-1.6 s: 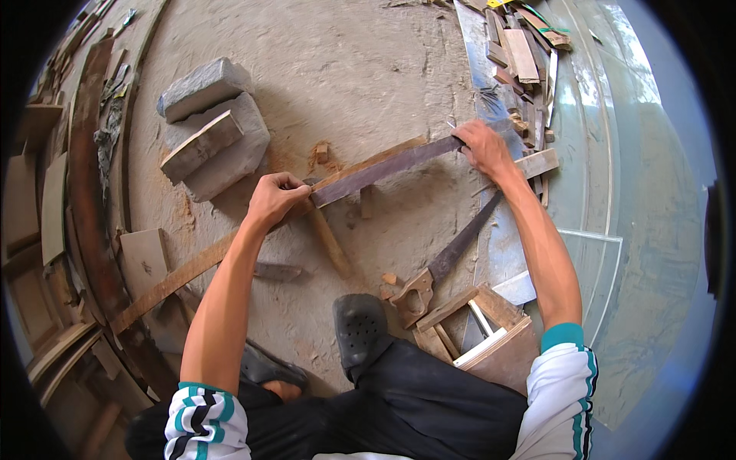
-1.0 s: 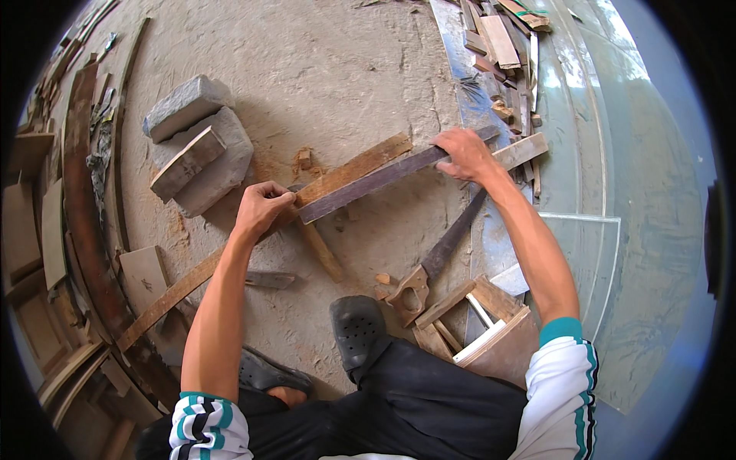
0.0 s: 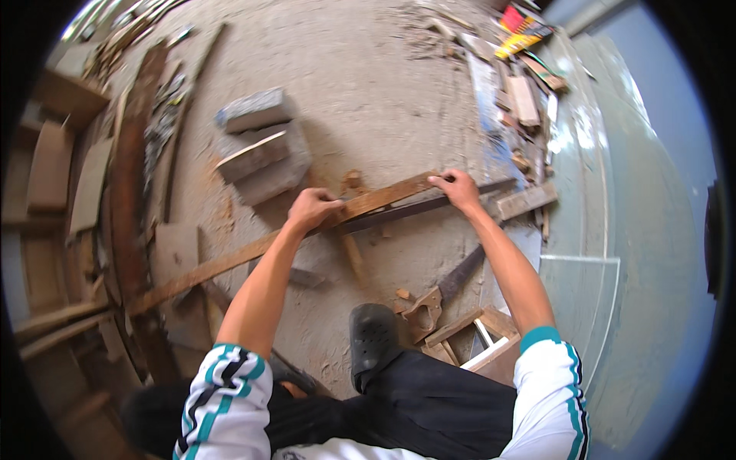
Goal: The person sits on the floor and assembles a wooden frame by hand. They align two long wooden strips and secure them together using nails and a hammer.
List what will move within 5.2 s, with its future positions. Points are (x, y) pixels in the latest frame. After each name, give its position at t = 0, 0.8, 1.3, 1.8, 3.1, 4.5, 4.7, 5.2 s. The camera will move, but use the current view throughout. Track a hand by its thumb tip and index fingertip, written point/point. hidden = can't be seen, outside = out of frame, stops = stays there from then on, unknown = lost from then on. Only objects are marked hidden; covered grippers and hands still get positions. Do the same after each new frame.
long brown wooden strip: (270, 243) (295, 227) (277, 237) (286, 226) (329, 211) (340, 210) (340, 208) (354, 203)
dark purplish wooden strip: (423, 206) (423, 206) (431, 199) (444, 210) (416, 210) (312, 228) (310, 269) (310, 289)
T-shaped joined wooden piece: hidden (203, 293) (203, 293) (203, 293) (203, 293) (208, 274) stops
small metal nail: hidden hidden hidden hidden hidden (288, 219) (294, 255) (302, 204)
left hand: (342, 205)/(335, 205) (291, 235)/(274, 207) (205, 284)/(191, 270) (252, 262)/(232, 248) (270, 256)/(244, 234) (226, 279)/(223, 278) (226, 273)/(224, 280) (225, 276)/(230, 273)
right hand: (430, 179)/(441, 180) (429, 190)/(433, 174) (431, 212)/(419, 193) (440, 218)/(427, 201) (422, 216)/(407, 198) (310, 236)/(291, 228) (319, 269)/(300, 265) (323, 234)/(302, 212)

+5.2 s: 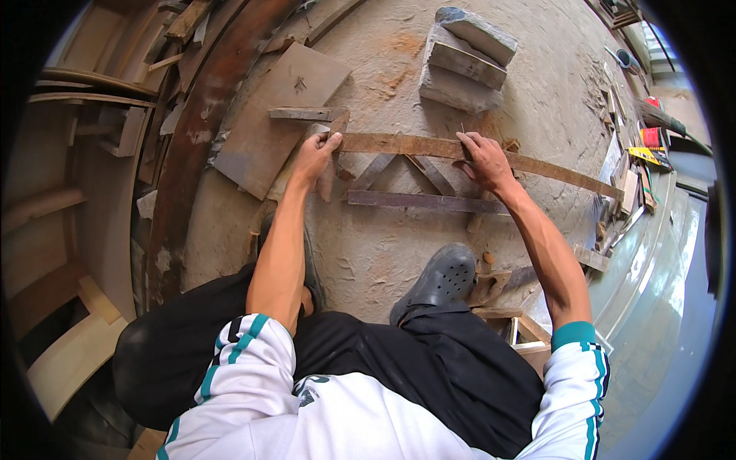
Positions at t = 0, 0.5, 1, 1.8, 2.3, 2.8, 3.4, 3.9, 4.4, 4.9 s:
T-shaped joined wooden piece: (336, 117) (332, 107) (324, 103) (348, 108) (342, 115) (341, 119) (337, 124) (343, 125) (353, 122) (349, 123)
small metal nail: (462, 129) (457, 125) (455, 120) (456, 122) (451, 121) (443, 123) (443, 126) (443, 131) (441, 127) (453, 129)
left hand: (341, 135)/(338, 137) (331, 125)/(332, 129) (333, 123)/(331, 125) (327, 124)/(336, 127) (327, 126)/(335, 128) (328, 130)/(336, 132) (329, 132)/(336, 137) (337, 139)/(338, 143) (338, 138)/(337, 142) (332, 140)/(331, 144)
right hand: (459, 165)/(458, 135) (459, 158)/(456, 130) (458, 153)/(455, 126) (455, 155)/(455, 130) (446, 155)/(451, 130) (439, 148)/(442, 131) (438, 149)/(442, 134) (439, 152)/(444, 139) (442, 149)/(441, 137) (450, 153)/(453, 138)

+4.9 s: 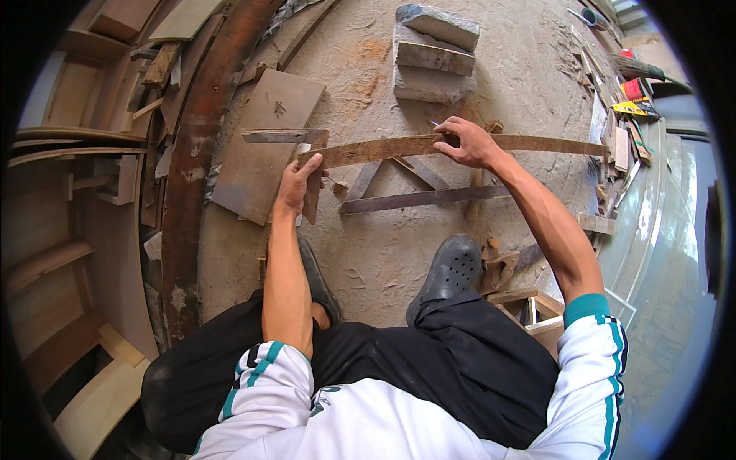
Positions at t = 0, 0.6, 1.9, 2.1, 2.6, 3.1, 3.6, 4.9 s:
long brown wooden strip: (498, 143) (494, 139) (492, 137) (494, 136) (511, 139) (484, 140) (475, 137) (452, 141)
dark purplish wooden strip: (428, 198) (428, 198) (428, 198) (428, 198) (428, 198) (428, 198) (441, 197) (322, 85)
T-shaped joined wooden piece: (317, 138) (311, 134) (299, 132) (300, 134) (305, 139) (304, 142) (303, 141) (311, 143)
small metal nail: (435, 123) (432, 123) (431, 120) (434, 120) (459, 112) (409, 118) (392, 250) (392, 250)
left hand: (320, 156)/(321, 160) (293, 145)/(318, 150) (302, 142)/(315, 149) (304, 141)/(315, 152) (307, 144)/(318, 158) (309, 148)/(320, 161) (308, 146)/(319, 159) (313, 150)/(325, 161)
right hand: (436, 147)/(437, 132) (434, 155)/(436, 131) (436, 150)/(436, 127) (434, 151)/(437, 126) (454, 133)/(460, 116) (420, 136)/(413, 127) (413, 190)/(419, 183) (327, 82)/(303, 74)

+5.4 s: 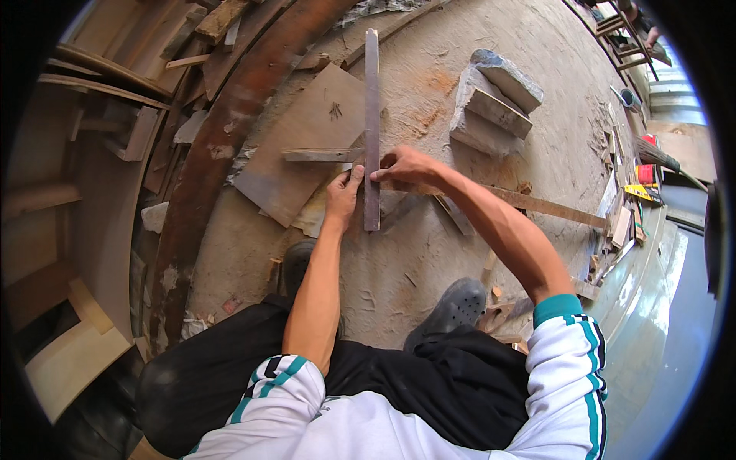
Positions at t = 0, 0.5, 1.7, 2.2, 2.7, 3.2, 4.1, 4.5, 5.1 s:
dark purplish wooden strip: (373, 131) (364, 82) (324, 81) stops
right hand: (375, 174)/(389, 168) (358, 114)/(359, 112) (323, 128)/(327, 110) stops

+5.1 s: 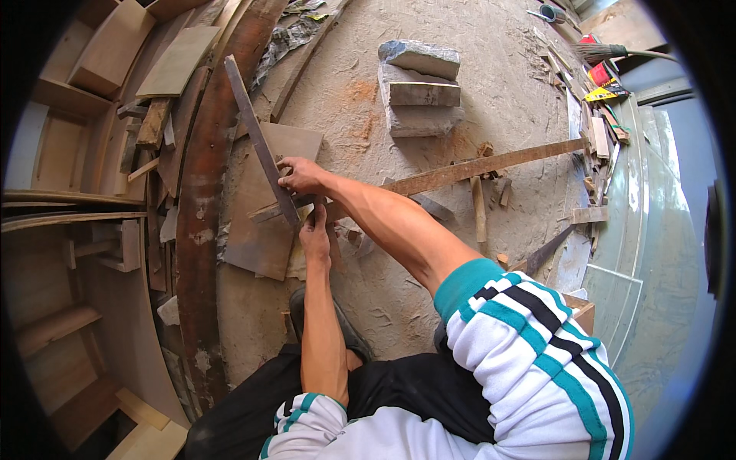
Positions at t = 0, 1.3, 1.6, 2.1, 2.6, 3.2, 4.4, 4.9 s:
long brown wooden strip: (465, 170) (465, 171) (464, 170) (463, 171) (464, 171) (464, 170) (474, 157) (475, 157)
dark purplish wooden strip: (260, 141) (260, 143) (260, 142) (261, 143) (263, 143) (261, 142) (400, 191) (392, 183)
T-shaped joined wooden piece: (306, 201) (306, 202) (306, 203) (305, 203) (307, 202) (307, 203) (308, 179) (309, 182)
left hand: (321, 204)/(327, 207) (321, 205)/(326, 207) (322, 205)/(326, 208) (320, 205)/(324, 209) (322, 205)/(328, 208) (322, 205)/(328, 207) (311, 186)/(322, 195) (312, 186)/(323, 197)
right hand: (279, 184)/(277, 170) (279, 185)/(278, 173) (280, 184)/(278, 169) (280, 185)/(278, 173) (281, 184)/(279, 171) (281, 184)/(279, 169) (429, 259)/(424, 245) (455, 236)/(444, 223)

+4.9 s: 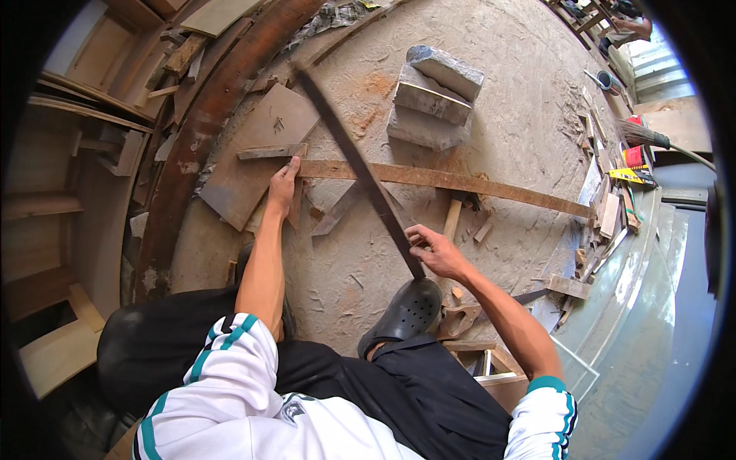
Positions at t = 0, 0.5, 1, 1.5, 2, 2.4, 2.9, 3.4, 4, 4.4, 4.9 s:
long brown wooden strip: (465, 183) (462, 182) (457, 181) (462, 182) (463, 181) (468, 183) (466, 183) (457, 181) (461, 182) (472, 182) (479, 184)
dark purplish wooden strip: (363, 175) (409, 194) (350, 251) (369, 259) stops
right hand: (413, 250)/(407, 234) (485, 242)/(472, 229) (441, 259)/(425, 247) (411, 208)/(412, 188) (430, 186)/(422, 166) (433, 186)/(426, 165) (432, 187)/(425, 165) (425, 188)/(419, 163) (426, 189)/(420, 164) (434, 186)/(430, 163) (435, 173)/(434, 161)

